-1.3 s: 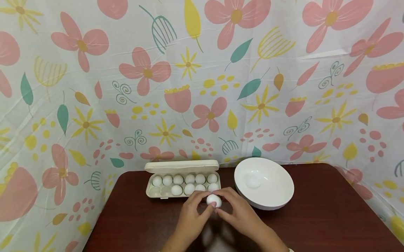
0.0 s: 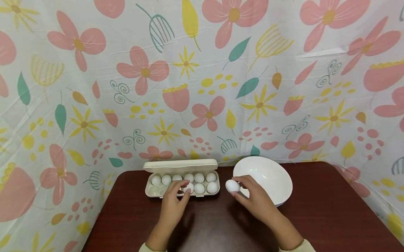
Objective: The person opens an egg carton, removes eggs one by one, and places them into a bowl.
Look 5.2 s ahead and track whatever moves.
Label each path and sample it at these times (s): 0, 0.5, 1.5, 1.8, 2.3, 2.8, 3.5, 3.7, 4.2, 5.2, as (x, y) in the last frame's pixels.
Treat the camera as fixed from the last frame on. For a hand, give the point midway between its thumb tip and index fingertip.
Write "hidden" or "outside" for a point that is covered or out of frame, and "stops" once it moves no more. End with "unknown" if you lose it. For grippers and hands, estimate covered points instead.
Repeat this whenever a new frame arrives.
white egg: (232, 186) (243, 184) (248, 189) (248, 189) (249, 189) stops
white egg: (175, 189) (175, 189) (176, 189) (176, 189) (176, 189) (176, 189) (173, 186) (173, 184) (179, 186) (197, 189)
left hand: (197, 186) (185, 183) (184, 186) (184, 187) (184, 186) (184, 186) (182, 183) (181, 182) (187, 183) (206, 187)
right hand: (239, 186) (249, 183) (253, 191) (253, 191) (254, 191) (254, 190) (255, 188) (256, 187) (256, 180) (230, 188)

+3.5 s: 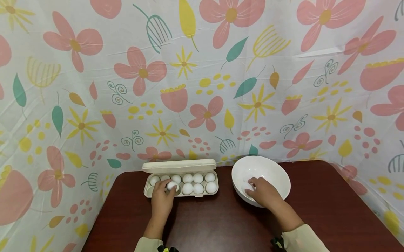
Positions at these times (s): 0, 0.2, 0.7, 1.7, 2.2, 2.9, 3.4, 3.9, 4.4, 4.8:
white egg: (172, 186) (172, 185) (178, 186) (196, 190) (203, 195) (209, 198) (211, 199) (212, 199) (221, 194) (228, 191)
left hand: (181, 183) (180, 182) (186, 183) (204, 187) (212, 192) (218, 196) (220, 198) (221, 197) (214, 193) (207, 190)
right hand: (254, 188) (254, 186) (255, 180) (229, 188) (220, 196) (218, 200) (218, 201) (220, 200) (228, 195) (234, 191)

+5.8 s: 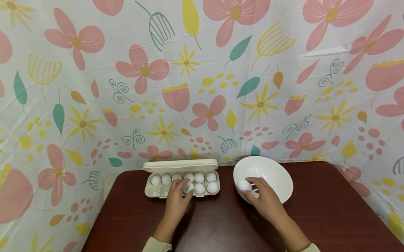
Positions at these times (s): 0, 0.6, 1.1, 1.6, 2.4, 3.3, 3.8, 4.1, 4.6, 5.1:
white egg: (244, 185) (248, 187) (248, 189) (249, 190) (250, 190) stops
white egg: (189, 188) (189, 188) (189, 187) (188, 187) (189, 187) (188, 185) (188, 184) (192, 184) (203, 186) (211, 188)
left hand: (198, 185) (196, 187) (197, 186) (197, 186) (197, 186) (196, 184) (196, 182) (199, 182) (211, 184) (219, 186)
right hand: (251, 186) (254, 187) (253, 190) (253, 191) (254, 191) (256, 190) (255, 186) (251, 182) (238, 186) (228, 191)

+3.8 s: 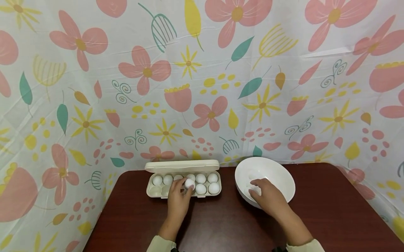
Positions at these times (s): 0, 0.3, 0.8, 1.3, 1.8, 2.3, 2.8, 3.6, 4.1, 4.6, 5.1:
white egg: (189, 184) (193, 184) (204, 186) (212, 189) (215, 191) (217, 192) (218, 193) (227, 188) (238, 182) (251, 178) (260, 180)
left hand: (197, 183) (200, 182) (212, 185) (220, 187) (223, 189) (225, 190) (227, 191) (220, 188) (214, 188) (210, 188) (209, 188)
right hand: (257, 187) (252, 183) (239, 187) (229, 191) (227, 192) (227, 194) (226, 194) (233, 189) (245, 182) (258, 178) (266, 180)

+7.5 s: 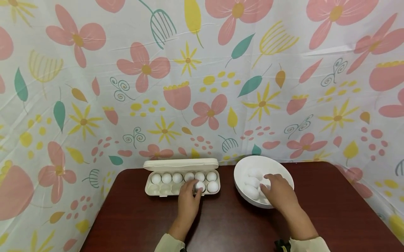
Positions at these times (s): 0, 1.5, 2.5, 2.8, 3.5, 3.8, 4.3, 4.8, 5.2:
white egg: (199, 186) (218, 190) (223, 195) (225, 194) (241, 184) (250, 180) (263, 176) (266, 177) (266, 178)
left hand: (207, 185) (225, 187) (231, 193) (231, 192) (219, 185) stops
right hand: (269, 183) (231, 194) (231, 196) (233, 196) (248, 185) (257, 181) (271, 177) (274, 178) (275, 179)

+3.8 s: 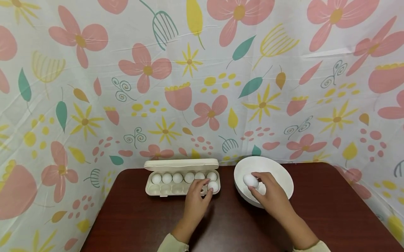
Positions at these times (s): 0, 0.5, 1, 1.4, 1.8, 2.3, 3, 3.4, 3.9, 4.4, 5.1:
white egg: (251, 181) (263, 177) (266, 178) (266, 179) (266, 179) (265, 181) (265, 181) (265, 181) (265, 181) (265, 181) hidden
white egg: (213, 186) (213, 186) (213, 186) (213, 186) (213, 187) (213, 186) (214, 186) (213, 186) (210, 182) (212, 180) (222, 186)
left hand: (218, 184) (218, 183) (219, 184) (220, 185) (220, 185) (221, 185) (221, 185) (221, 185) (219, 182) (220, 179) (229, 183)
right hand: (257, 182) (271, 177) (274, 179) (275, 179) (274, 181) (274, 184) (273, 183) (274, 183) (271, 177) (261, 178) (242, 186)

